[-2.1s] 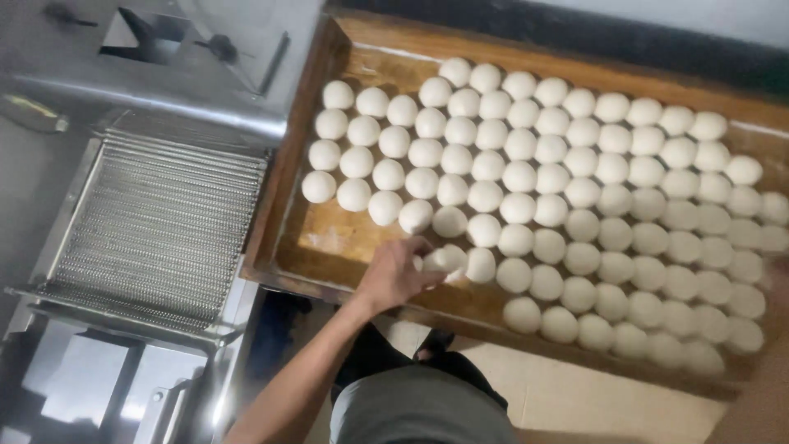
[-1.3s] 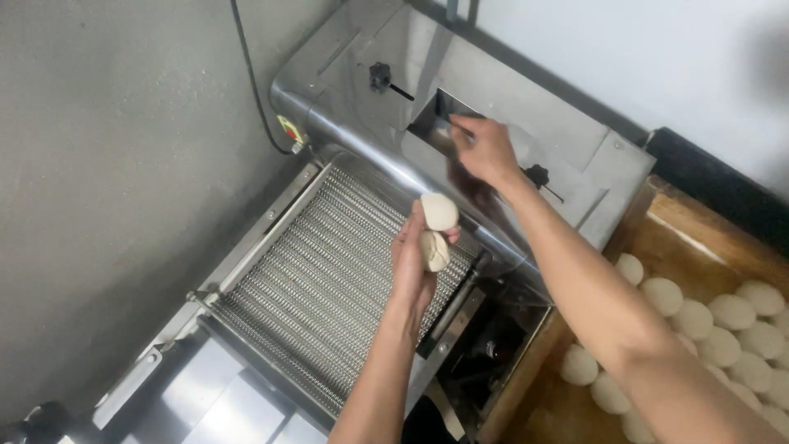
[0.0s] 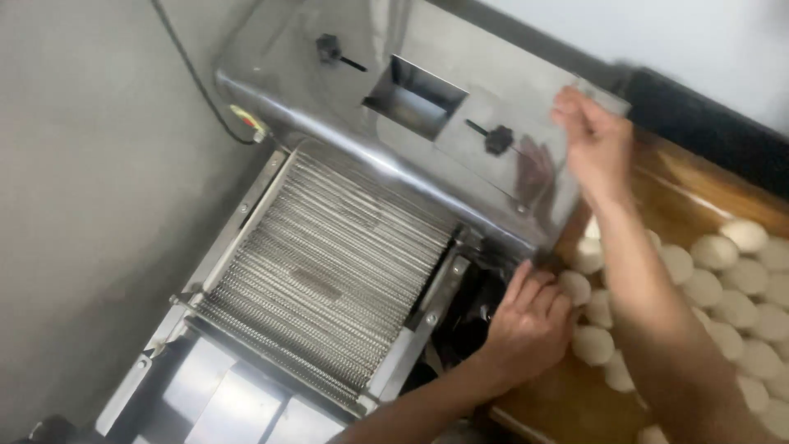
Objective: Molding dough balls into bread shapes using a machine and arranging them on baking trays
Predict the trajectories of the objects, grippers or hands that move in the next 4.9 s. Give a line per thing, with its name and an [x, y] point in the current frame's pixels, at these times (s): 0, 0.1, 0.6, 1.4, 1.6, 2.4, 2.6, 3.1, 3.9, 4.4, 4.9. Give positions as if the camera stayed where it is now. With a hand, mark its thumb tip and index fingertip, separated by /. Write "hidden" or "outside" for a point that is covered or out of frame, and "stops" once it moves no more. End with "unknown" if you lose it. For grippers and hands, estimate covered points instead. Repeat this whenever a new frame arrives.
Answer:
round dough ball: [593, 344] [593, 344] [588, 355] [497, 328] [448, 300] [429, 172] [443, 134] hidden hidden hidden hidden
round dough ball: [620, 372] [620, 372] [620, 372] [522, 291] [458, 253] hidden hidden hidden hidden hidden hidden
round dough ball: hidden hidden hidden [578, 179] [462, 143] hidden hidden hidden hidden hidden hidden
left hand: [569, 308]/[565, 305] [577, 340]/[577, 310] [592, 366]/[573, 334] [537, 310]/[510, 273] [458, 261]/[448, 237] [371, 163]/[416, 141] [379, 146]/[414, 119] [374, 295]/[407, 272] outside outside outside
right hand: [567, 103]/[556, 102] [747, 186]/[744, 173] outside [592, 181]/[596, 146] [459, 147]/[466, 112] [432, 118]/[427, 104] [425, 142]/[432, 107] [580, 158]/[573, 141] outside outside outside

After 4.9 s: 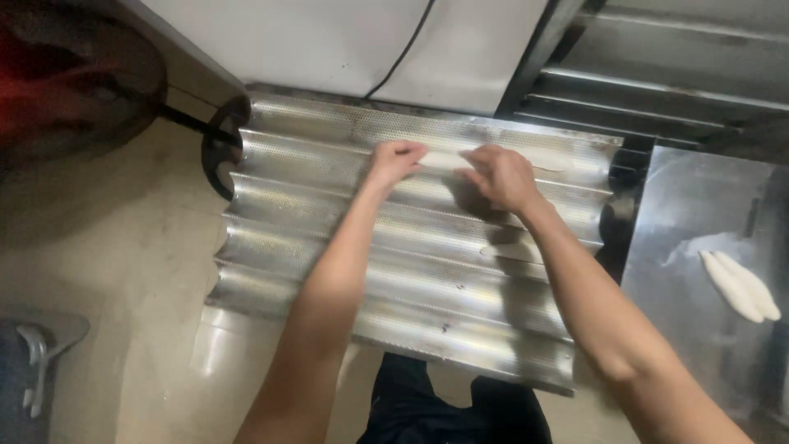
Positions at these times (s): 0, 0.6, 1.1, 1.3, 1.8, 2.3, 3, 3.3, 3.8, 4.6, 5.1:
elongated dough roll: [441, 160] [438, 135] stops
elongated dough roll: hidden hidden [708, 286] [626, 274] [422, 179] [438, 180] stops
elongated dough roll: hidden hidden hidden hidden hidden [741, 267] [449, 237] [413, 224] [428, 222] stops
elongated dough roll: hidden hidden hidden hidden hidden hidden hidden hidden [750, 288] [408, 265] [416, 266]
left hand: [427, 154]/[422, 149] [460, 173]/[457, 168] [621, 286]/[621, 277] [589, 259]/[572, 240] [409, 169]/[401, 168] [541, 239]/[534, 232] [437, 238]/[431, 227] [398, 218]/[387, 210] [606, 286]/[596, 264] [389, 258]/[371, 248] [587, 290]/[574, 278]
right hand: [461, 173]/[459, 159] [723, 308]/[727, 302] [695, 301]/[709, 298] [646, 278]/[631, 273] [471, 186]/[475, 177] [740, 273]/[767, 283] [467, 253]/[470, 233] [531, 238]/[536, 229] [748, 300]/[752, 294] [524, 272]/[525, 266] [758, 287]/outside

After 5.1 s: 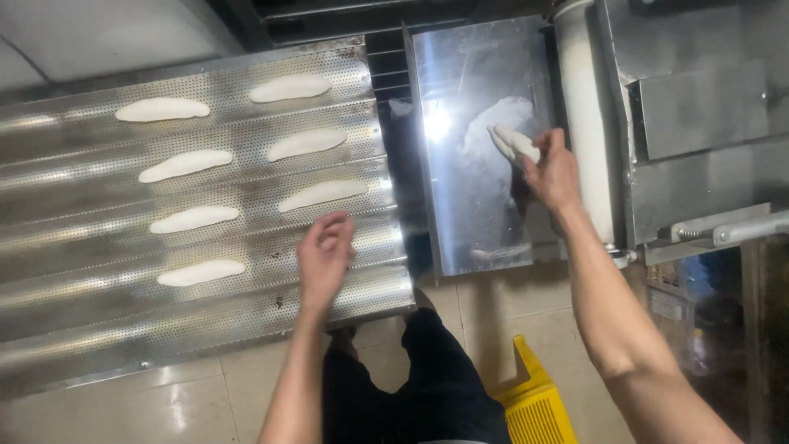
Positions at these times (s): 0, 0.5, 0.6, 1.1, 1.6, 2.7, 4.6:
elongated dough roll: [523, 146] [374, 275] [341, 265] [323, 239] [323, 239] [323, 239] hidden
elongated dough roll: [503, 144] [503, 144] [503, 144] [503, 144] [449, 230] [368, 319] hidden
left hand: [350, 226]/[344, 217] [355, 272]/[356, 262] [320, 266]/[318, 257] [295, 243]/[277, 241] [407, 250]/[412, 246] [465, 303]/[456, 291] outside
right hand: [521, 156]/[540, 141] [382, 289]/[371, 270] [355, 281]/[347, 260] [470, 186]/[472, 175] [460, 253]/[454, 225] [581, 284]/[582, 264] unknown

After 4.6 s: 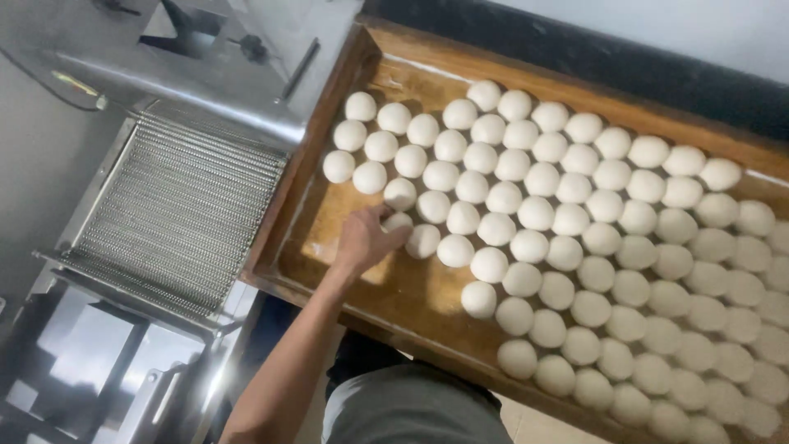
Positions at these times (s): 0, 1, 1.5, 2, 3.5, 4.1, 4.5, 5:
round dough ball: [397, 226] [177, 102] [163, 77] hidden hidden hidden hidden hidden
round dough ball: [423, 241] [170, 68] hidden hidden hidden hidden hidden hidden
round dough ball: hidden hidden hidden hidden [294, 174] [158, 72] hidden hidden
round dough ball: hidden hidden hidden hidden [273, 189] [171, 103] [181, 103] [169, 44]
left hand: [411, 237]/[397, 220] [137, 70]/[175, 72] [118, 81]/[168, 58] [206, 98]/[227, 87] [292, 174]/[285, 157] [129, 71]/[170, 71] [115, 99]/[179, 75] [110, 130]/[173, 111]

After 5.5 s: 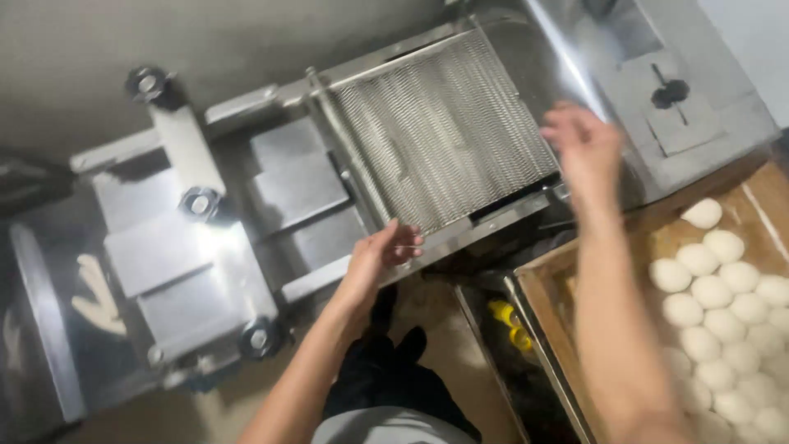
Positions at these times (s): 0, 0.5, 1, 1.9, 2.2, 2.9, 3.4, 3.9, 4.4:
elongated dough roll: hidden [137, 272] [35, 303] outside stops
elongated dough roll: hidden hidden hidden hidden hidden hidden hidden [132, 273] outside
left hand: [395, 223]/[418, 230] outside outside outside outside outside outside outside outside
right hand: [559, 122]/[548, 120] [131, 292]/[141, 275] outside/[12, 309] outside outside outside outside [136, 295]/[140, 275] outside

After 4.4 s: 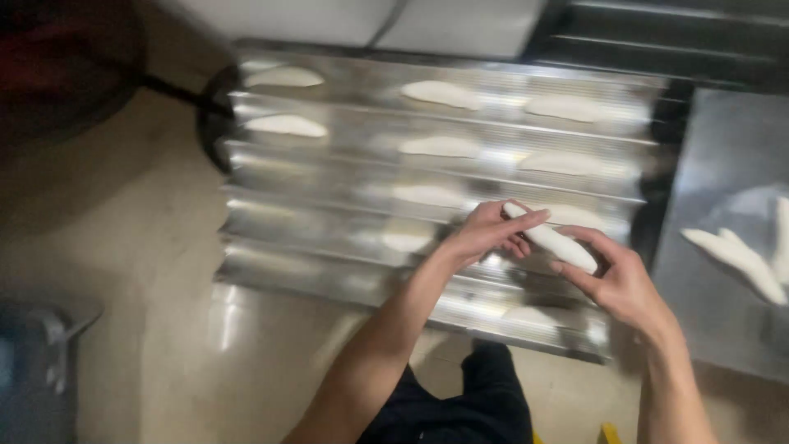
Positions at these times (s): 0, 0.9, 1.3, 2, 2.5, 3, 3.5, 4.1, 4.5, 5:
elongated dough roll: [550, 238] [290, 170] stops
elongated dough roll: hidden outside [770, 246] [271, 216] stops
elongated dough roll: hidden hidden [735, 250] [731, 248] [729, 247] [763, 306] [367, 303] [292, 257] [290, 265] [290, 265]
elongated dough roll: hidden hidden hidden hidden [770, 261] [770, 261] [770, 261] [770, 261] [770, 261] [694, 297]
left hand: [537, 216]/[536, 213] [341, 180]/[337, 175] [624, 245]/[609, 222] [260, 207]/[258, 200] [405, 233]/[403, 220] [687, 302]/[657, 275] [348, 299]/[349, 287] [263, 253]/[257, 244] [295, 254]/[293, 250] [639, 334]/[617, 286]
right hand: [560, 267]/[559, 229] [788, 241]/outside [758, 257]/[768, 246] [306, 234]/[295, 217] [736, 279]/[756, 256] outside/[778, 289] [374, 320]/[373, 291] [317, 283]/[310, 269] [691, 270]/[699, 258] [724, 309]/[699, 300]

